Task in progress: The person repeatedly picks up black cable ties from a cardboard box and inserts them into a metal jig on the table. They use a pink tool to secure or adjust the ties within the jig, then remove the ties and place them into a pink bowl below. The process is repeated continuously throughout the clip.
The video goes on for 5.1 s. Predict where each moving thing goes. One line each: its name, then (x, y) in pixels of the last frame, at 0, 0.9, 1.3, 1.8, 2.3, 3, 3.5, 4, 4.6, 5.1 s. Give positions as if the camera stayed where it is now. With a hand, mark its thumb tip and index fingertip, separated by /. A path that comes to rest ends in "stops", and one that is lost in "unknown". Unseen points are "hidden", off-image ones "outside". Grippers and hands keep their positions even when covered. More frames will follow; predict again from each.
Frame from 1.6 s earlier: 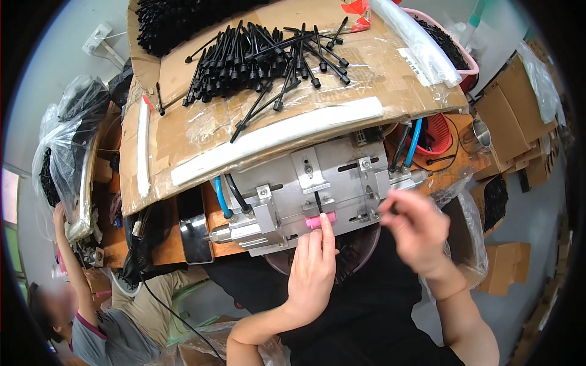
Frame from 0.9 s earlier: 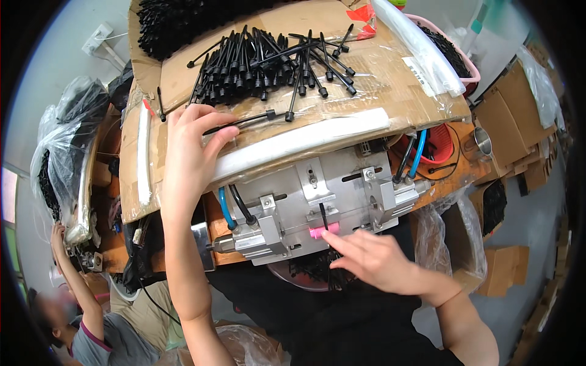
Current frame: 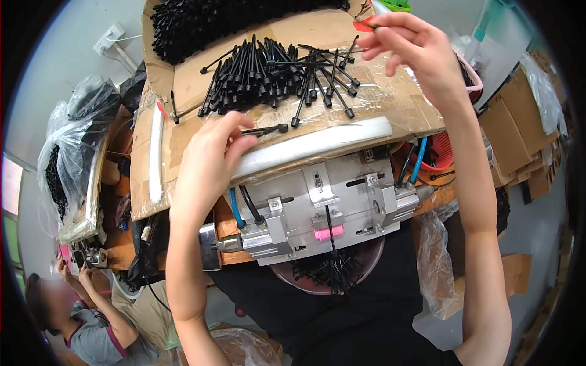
black cable tie: (256, 132) (256, 127) (256, 127) (264, 147) (330, 226) hidden hidden hidden hidden hidden
black cable tie: (247, 133) (330, 227) (332, 230) hidden hidden hidden hidden hidden hidden hidden
black cable tie: (368, 26) (439, 121) (354, 231) (332, 230) hidden hidden hidden hidden hidden hidden
black cable tie: (336, 93) (336, 93) (336, 93) (336, 93) (373, 83) (330, 231) (335, 227) hidden hidden hidden
black cable tie: (301, 101) (301, 101) (301, 101) (301, 101) (301, 101) (297, 111) (267, 169) (327, 227) hidden hidden
black cable tie: hidden hidden hidden hidden hidden hidden (327, 78) (414, 79) (331, 229) hidden
left hand: (250, 142)/(245, 131) (341, 260)/(333, 227) (319, 225)/(308, 181) (285, 192)/(280, 183) (337, 258)/(333, 226) (294, 139)/(295, 129) (276, 230)/(268, 190) (328, 264)/(330, 229) (299, 244)/(297, 202) (290, 100)/(290, 93)
right hand: (381, 29)/(370, 25) (450, 161)/(447, 145) (351, 263)/(354, 232) (342, 252)/(341, 210) (390, 102)/(382, 92) (337, 263)/(330, 236) (342, 83)/(331, 78) (413, 138)/(414, 119) (335, 262)/(332, 234) (356, 59)/(345, 55)

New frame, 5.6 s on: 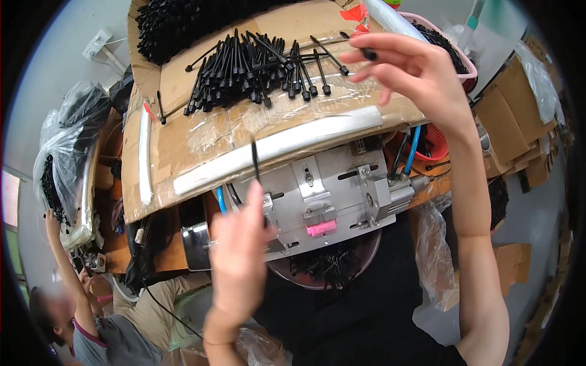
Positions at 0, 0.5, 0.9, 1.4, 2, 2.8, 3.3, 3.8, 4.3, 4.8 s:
black cable tie: (257, 176) (317, 223) hidden hidden hidden hidden hidden hidden hidden hidden
black cable tie: (357, 45) (418, 114) (326, 226) (320, 228) hidden hidden hidden hidden hidden hidden
black cable tie: hidden hidden hidden (242, 129) (322, 223) hidden hidden hidden hidden hidden
black cable tie: (330, 55) (330, 55) (330, 55) (330, 55) (326, 53) (320, 226) (320, 226) hidden hidden hidden
black cable tie: hidden hidden hidden hidden hidden hidden (202, 132) (320, 225) (320, 227) hidden
black cable tie: hidden hidden hidden hidden hidden hidden (302, 88) (352, 31) (357, 244) (324, 224)
black cable tie: hidden hidden hidden hidden hidden hidden (232, 138) (232, 138) (232, 138) (241, 155)
left hand: (259, 231)/(257, 183) (323, 256)/(320, 223) (262, 114)/(262, 103) (238, 181)/(238, 164) (323, 261)/(323, 225) (244, 104)/(256, 85) (204, 139)/(202, 120) (329, 258)/(322, 231) (298, 241)/(300, 214) (211, 197)/(224, 176)
right hand: (367, 59)/(353, 51) (420, 177)/(422, 151) (329, 260)/(328, 233) (348, 203)/(339, 187) (336, 90)/(325, 82) (321, 68)/(313, 61) (325, 102)/(320, 103) (392, 35)/(362, 24) (355, 250)/(352, 229) (332, 259)/(326, 227)

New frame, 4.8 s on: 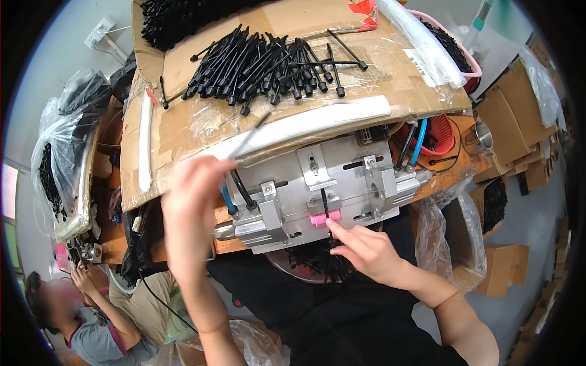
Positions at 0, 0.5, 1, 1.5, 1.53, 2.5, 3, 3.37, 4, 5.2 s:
black cable tie: (247, 139) (329, 213) (325, 214) hidden hidden hidden hidden hidden hidden hidden
black cable tie: hidden hidden hidden hidden hidden (326, 211) (329, 234) hidden hidden hidden
black cable tie: hidden hidden hidden hidden hidden outside (337, 217) (326, 216) (327, 231) hidden
black cable tie: hidden hidden hidden hidden hidden hidden hidden (252, 73) (282, 204) hidden
black cable tie: hidden hidden hidden hidden hidden hidden hidden hidden (267, 53) (327, 214)
left hand: (213, 184)/(228, 162) (329, 247)/(329, 215) (324, 251)/(325, 217) (280, 96)/(290, 73) (278, 88)/(288, 68) (339, 246)/(329, 213) (258, 144)/(265, 113) (242, 79)/(252, 64) (301, 248)/(300, 216) (309, 239)/(308, 195)
right hand: (335, 251)/(330, 217) (369, 234)/(373, 199) (368, 237)/(378, 201) (363, 114)/(360, 101) (355, 104)/(350, 93) (428, 11)/outside (341, 255)/(341, 226) (333, 251)/(328, 220) (267, 75)/(275, 70) (332, 253)/(327, 220)

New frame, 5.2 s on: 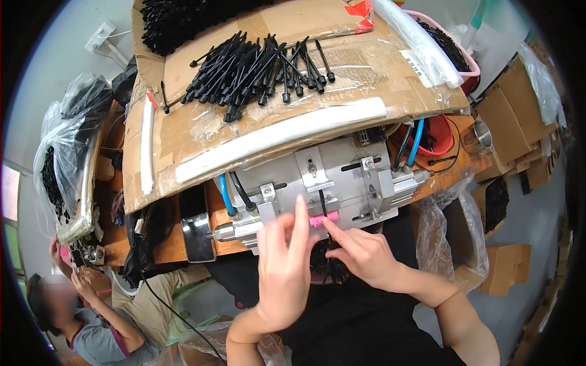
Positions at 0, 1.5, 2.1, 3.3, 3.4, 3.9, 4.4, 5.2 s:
black cable tie: hidden (340, 216) (323, 218) stops
black cable tie: hidden hidden (287, 74) hidden hidden hidden hidden (315, 288)
left hand: (307, 239)/(304, 196) (305, 172)/(308, 129) (268, 111)/(272, 99) (209, 251)/(205, 241) (207, 252)/(203, 242) (205, 255)/(201, 247) (205, 259)/(202, 251) (317, 295)/(322, 287)
right hand: (331, 253)/(324, 220) (344, 252)/(344, 222) (350, 193)/(339, 176) (295, 247)/(292, 241) (284, 238)/(281, 232) (277, 238)/(273, 233) (299, 266)/(291, 263) (346, 267)/(335, 260)

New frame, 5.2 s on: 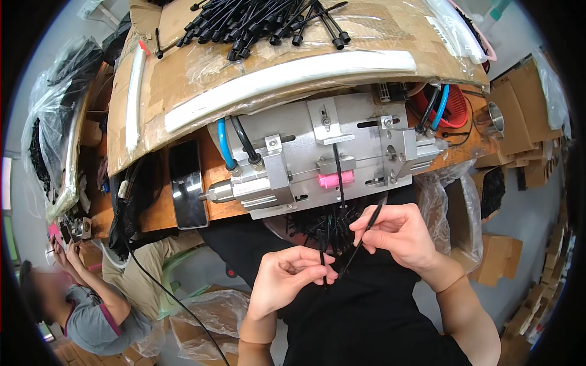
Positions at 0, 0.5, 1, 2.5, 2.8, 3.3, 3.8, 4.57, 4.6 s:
black cable tie: (361, 241) (368, 253) (371, 256) (378, 235) (379, 231) (334, 173) (334, 177) hidden hidden
left hand: (325, 267)/(330, 258) (323, 269)/(334, 261) (319, 271)/(329, 265) (351, 274)/(354, 255) (360, 274)/(353, 254) (340, 216)/(338, 175) (326, 233)/(318, 192) (270, 214)/(260, 204) (269, 216)/(261, 205)
right hand: (361, 236)/(349, 228) (371, 246)/(362, 246) (371, 265)/(358, 248) (364, 246)/(361, 243) (362, 250)/(362, 238) (401, 205)/(402, 182) (382, 214)/(382, 196) (330, 200)/(330, 183) (333, 207)/(331, 190)

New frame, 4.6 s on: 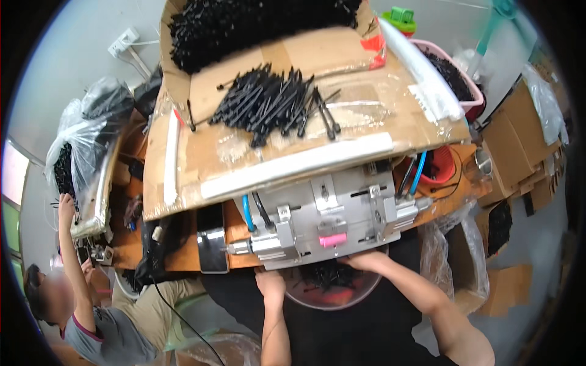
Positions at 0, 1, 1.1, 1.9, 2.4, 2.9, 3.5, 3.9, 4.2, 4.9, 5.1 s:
black cable tie: hidden hidden (272, 127) (337, 232) hidden hidden hidden hidden hidden hidden hidden
black cable tie: hidden hidden (308, 120) (449, 115) (339, 237) (335, 242) hidden hidden hidden hidden hidden
black cable tie: hidden hidden hidden hidden hidden (294, 136) (285, 148) (327, 239) (336, 232) hidden hidden
black cable tie: hidden hidden hidden hidden hidden hidden (339, 97) (381, 81) (445, 121) (333, 237) (336, 238)
black cable tie: hidden hidden hidden hidden hidden hidden hidden (316, 122) (316, 122) (325, 114) (325, 123)
left hand: (281, 267)/(274, 257) (265, 129)/(276, 114) (261, 133)/(270, 115) (343, 266)/(339, 232) (268, 157)/(273, 147) (283, 163)/(287, 154) (262, 173)/(273, 155) (332, 272)/(328, 243) (340, 266)/(339, 234) (310, 133)/(317, 125) (307, 155)/(313, 142)
right hand: (338, 260)/(337, 245) (324, 127)/(324, 124) (322, 133)/(321, 129) (466, 160)/(452, 133) (344, 271)/(339, 245) (362, 215)/(364, 194) (351, 90)/(357, 83) (433, 87)/(404, 85) (454, 166)/(449, 145) (337, 268)/(333, 240) (342, 273)/(336, 241)

